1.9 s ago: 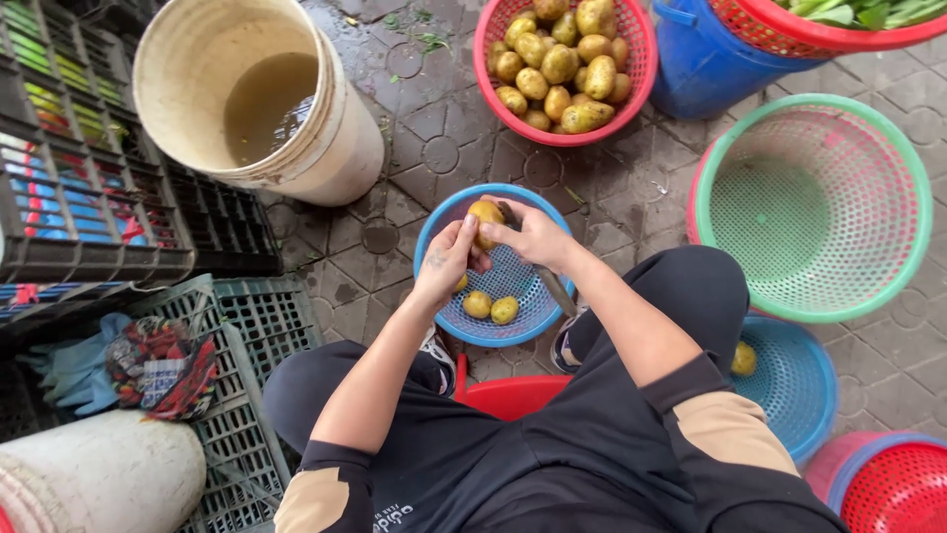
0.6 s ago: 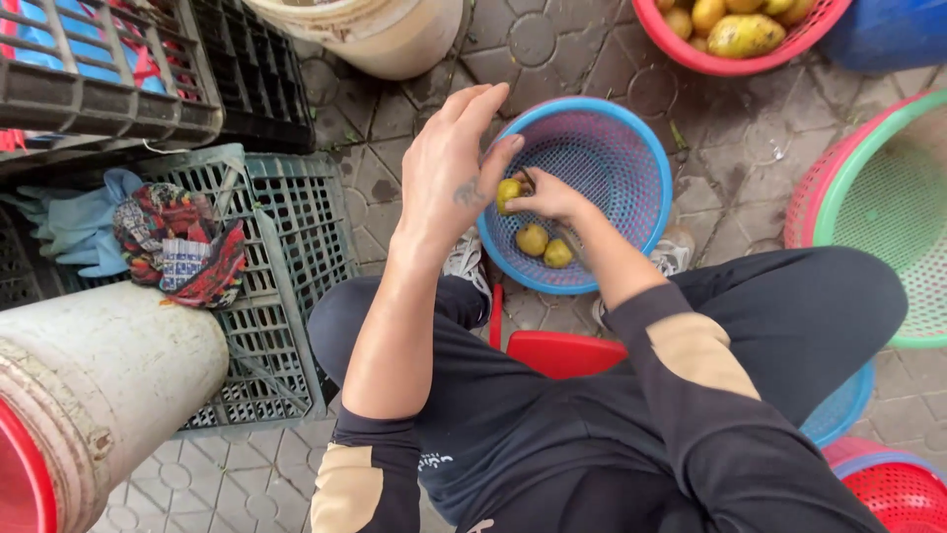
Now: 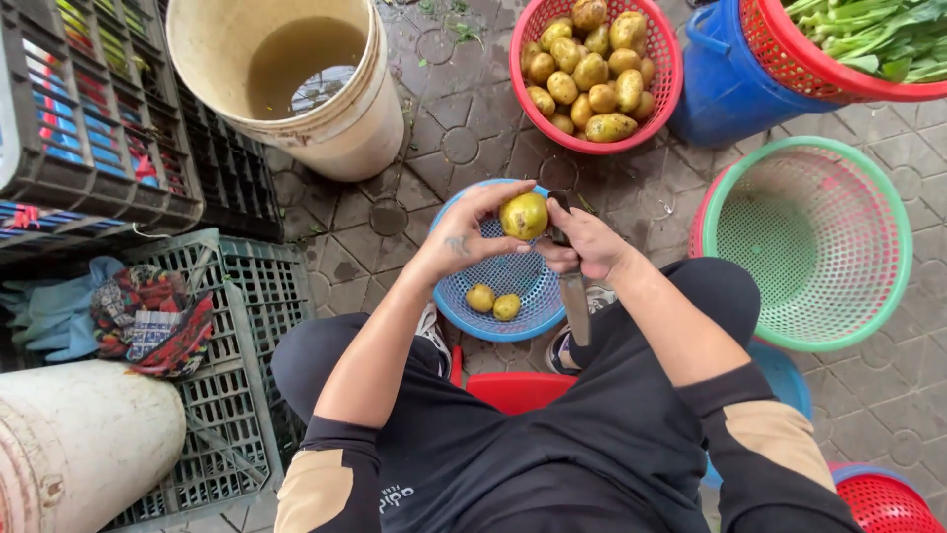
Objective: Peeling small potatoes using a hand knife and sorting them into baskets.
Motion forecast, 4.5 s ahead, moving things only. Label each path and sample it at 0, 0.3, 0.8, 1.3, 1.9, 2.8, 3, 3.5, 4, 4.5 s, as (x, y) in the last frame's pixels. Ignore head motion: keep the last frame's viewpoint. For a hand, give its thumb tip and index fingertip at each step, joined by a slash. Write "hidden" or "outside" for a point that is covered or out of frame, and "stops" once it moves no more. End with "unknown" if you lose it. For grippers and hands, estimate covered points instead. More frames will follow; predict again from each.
hand knife with dark handle: (570, 275) (584, 275) (540, 225) (555, 213) (539, 224) (542, 222) (543, 226) (549, 219) (538, 210) (574, 236)
yellow potato with dark spots: (524, 216) (493, 198) (488, 197) (500, 207) (491, 195) (493, 197) (493, 201) (496, 200) (493, 200) (500, 202)
left hand: (531, 254)/(530, 184) (517, 222)/(487, 171) (505, 217)/(485, 172) (523, 229)/(498, 179) (511, 216)/(481, 172) (515, 214)/(479, 174) (513, 220)/(484, 178) (520, 217)/(482, 180) (517, 216)/(481, 180) (520, 229)/(496, 178)
right hand: (551, 202)/(528, 230) (554, 186)/(539, 219) (511, 222)/(515, 176) (525, 199)/(529, 168) (510, 223)/(516, 171) (512, 222)/(514, 172) (515, 227)/(515, 179) (518, 217)/(529, 166) (517, 203)/(525, 169) (550, 176)/(537, 181)

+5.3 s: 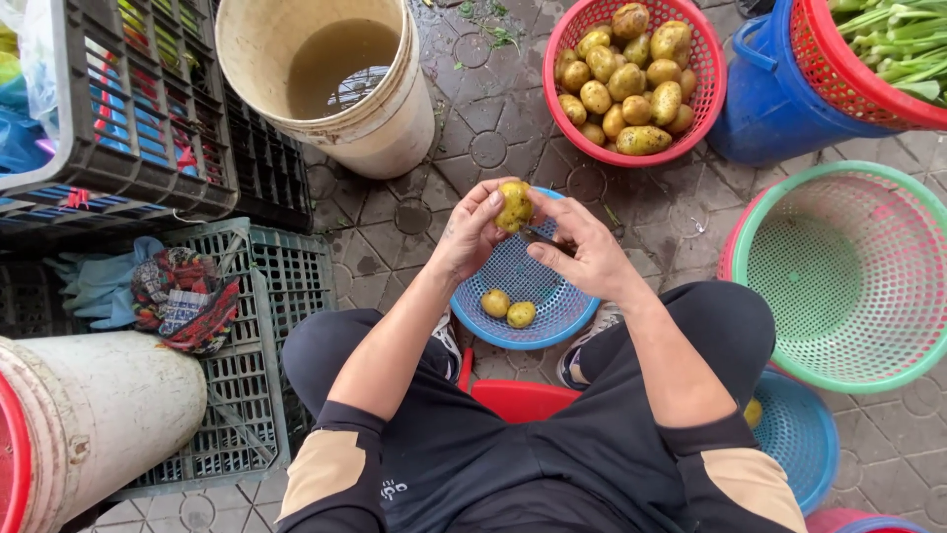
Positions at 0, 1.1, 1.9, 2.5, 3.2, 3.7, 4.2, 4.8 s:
hand knife with dark handle: (568, 249) (593, 278) (598, 257) (574, 267) (574, 258) (636, 142) (559, 314) (558, 221)
yellow potato with dark spots: (512, 206) (517, 199) (521, 199) (552, 214) (574, 192) (639, 49) stops
small golden-brown potato: (496, 303) (496, 303) (496, 303) (496, 303) (496, 303) (496, 303) (491, 309) (506, 220)
left hand: (501, 191)/(516, 178) (507, 206)/(511, 170) (534, 229)/(501, 175) (535, 246)/(517, 193) (524, 233)/(515, 194) (502, 227)/(497, 193) (477, 230)/(479, 198) (526, 255)/(508, 191)
right hand: (529, 250)/(532, 191) (557, 219)/(559, 178) (589, 188)/(579, 190) (554, 203)/(560, 194) (586, 178)/(569, 192) (667, 60)/(642, 77) (495, 325)/(497, 298) (531, 222)/(522, 202)

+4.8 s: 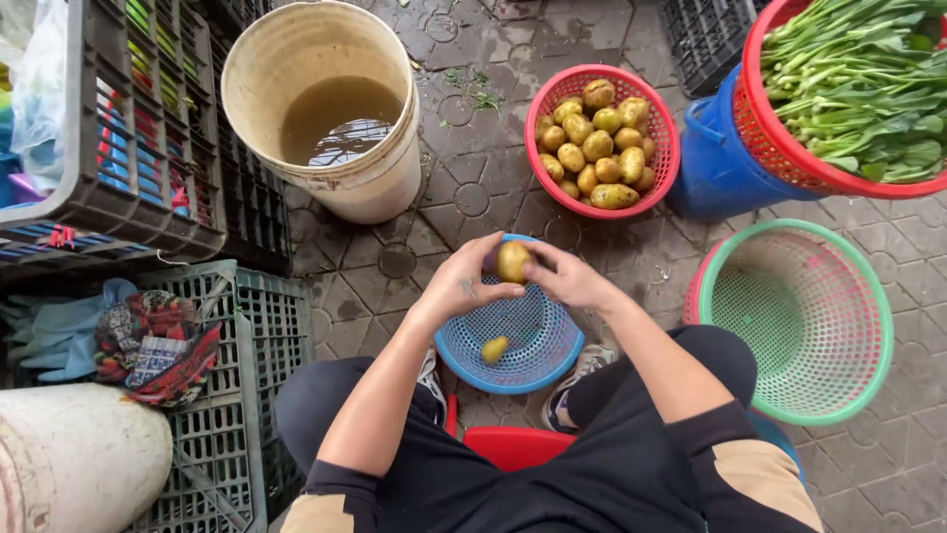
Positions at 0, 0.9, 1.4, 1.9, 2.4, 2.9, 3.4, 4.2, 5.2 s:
hand knife with dark handle: (547, 265) (573, 307) (581, 258) (567, 284) (564, 279) (594, 192) (576, 214) (547, 267) (580, 280)
small golden-brown potato: (512, 262) (504, 235) (501, 223) (526, 251) (526, 239) (497, 216) (493, 222) (509, 225) (502, 236)
left hand: (521, 296)/(501, 236) (482, 215)/(495, 220) (479, 213)/(489, 214) (504, 232)/(516, 225) (505, 231)/(500, 232) (472, 215)/(482, 215) (472, 213)/(484, 195) (502, 244)/(483, 203) (491, 235)/(485, 213)
right hand: (524, 266)/(513, 247) (553, 238)/(536, 224) (632, 200)/(597, 181) (538, 245)/(532, 222) (535, 243)/(539, 218) (564, 116)/(586, 47) (566, 215)/(556, 193) (520, 261)/(525, 211) (568, 219)/(560, 222)

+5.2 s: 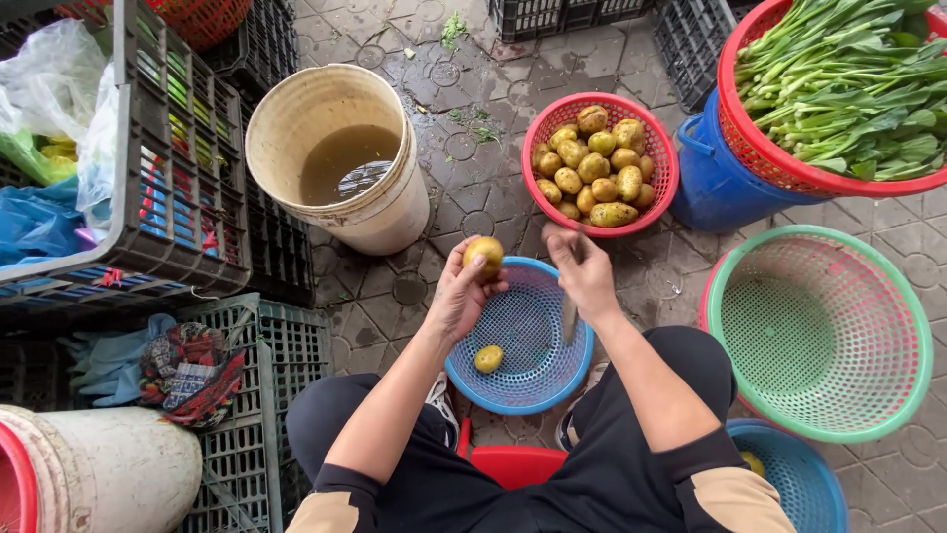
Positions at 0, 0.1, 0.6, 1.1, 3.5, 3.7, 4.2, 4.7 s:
hand knife with dark handle: (571, 296) (583, 290) (557, 311) (595, 256) hidden (580, 228) (559, 272) (543, 279)
small golden-brown potato: (482, 258) (478, 263) (519, 278) hidden hidden hidden hidden hidden
small oval yellow potato: (488, 358) (488, 358) (488, 358) (488, 358) (477, 231) (482, 227) (496, 249) (494, 254)
left hand: (483, 258)/(478, 239) (477, 253)/(482, 246) (501, 270)/(520, 291) (495, 281)/(486, 254) (485, 253)/(461, 214) (487, 247)/(464, 204) (509, 265)/(487, 217) (513, 268)/(490, 228)
right hand: (554, 239)/(549, 242) (550, 254)/(558, 248) (514, 291)/(521, 257) (612, 203)/(609, 221) unknown

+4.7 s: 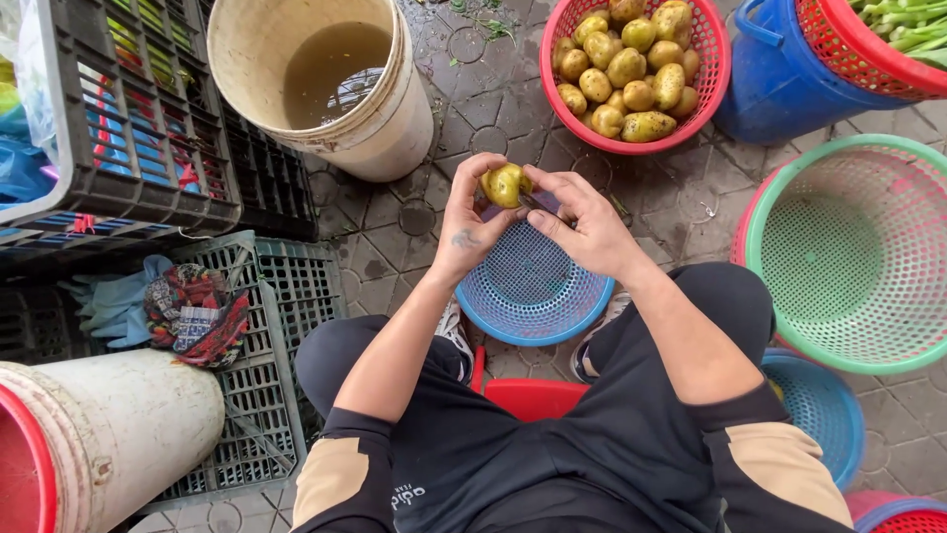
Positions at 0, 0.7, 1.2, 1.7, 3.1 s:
hand knife with dark handle: (562, 221) (571, 216) (583, 249) (556, 226) (648, 230)
small oval yellow potato: (506, 185) (506, 186) (500, 182) (495, 182) (494, 210)
left hand: (528, 207)/(500, 160) (525, 207)/(493, 159) (513, 197)/(488, 162) (469, 176)/(490, 181) (503, 200)/(499, 190)
right hand: (532, 216)/(529, 170) (541, 200)/(549, 153) (555, 176)/(556, 145) (523, 213)/(527, 168) (654, 137)/(601, 151)

